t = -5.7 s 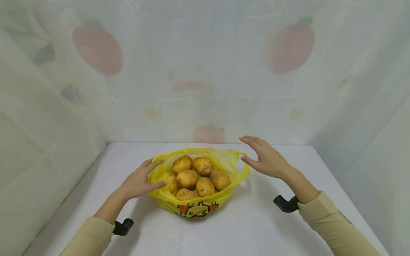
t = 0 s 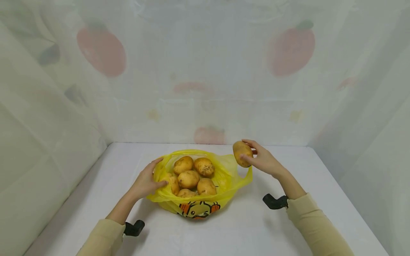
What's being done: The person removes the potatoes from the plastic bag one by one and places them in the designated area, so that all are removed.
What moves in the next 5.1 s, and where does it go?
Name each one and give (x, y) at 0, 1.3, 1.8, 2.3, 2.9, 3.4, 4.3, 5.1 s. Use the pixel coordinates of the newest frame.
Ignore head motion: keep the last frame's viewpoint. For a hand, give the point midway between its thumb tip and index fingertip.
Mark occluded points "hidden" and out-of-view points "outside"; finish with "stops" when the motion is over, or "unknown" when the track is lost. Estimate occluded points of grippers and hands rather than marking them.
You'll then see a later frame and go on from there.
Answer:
yellow-brown potato: (242, 154) (260, 156) (259, 161) (254, 162) (250, 164) stops
right hand: (236, 149) (256, 151) (253, 157) (249, 159) (246, 159) (248, 159) (253, 151) (241, 146)

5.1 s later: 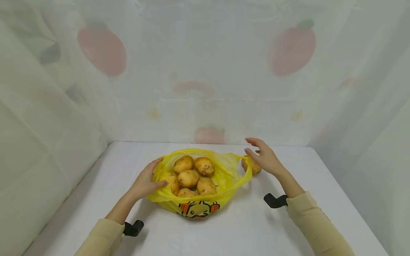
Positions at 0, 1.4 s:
right hand: (241, 145) (202, 178)

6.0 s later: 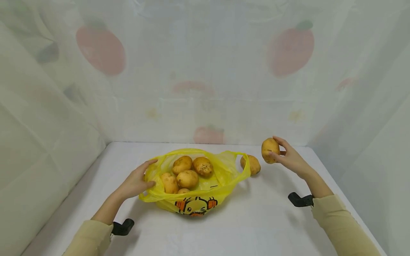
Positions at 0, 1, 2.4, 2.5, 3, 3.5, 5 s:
yellow-brown potato: (270, 151) (272, 160) (268, 165) stops
right hand: (268, 145) (268, 156) (261, 160) (261, 161) (262, 160) (263, 160) (257, 147)

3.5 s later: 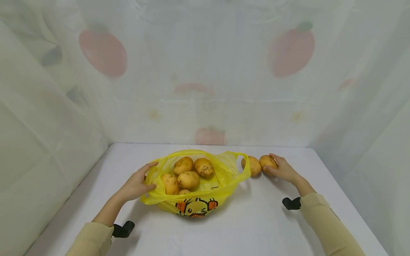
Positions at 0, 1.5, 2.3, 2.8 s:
right hand: (264, 161) (257, 148) (230, 154) (214, 162)

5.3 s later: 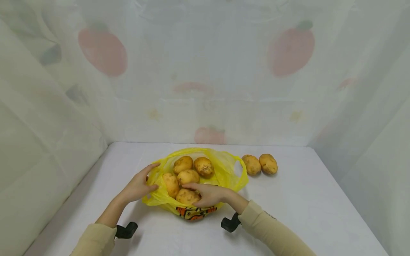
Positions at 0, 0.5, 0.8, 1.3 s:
yellow-brown potato: (188, 197) (188, 197) (191, 197) (195, 192)
right hand: (182, 197) (182, 198) (184, 197) (189, 192)

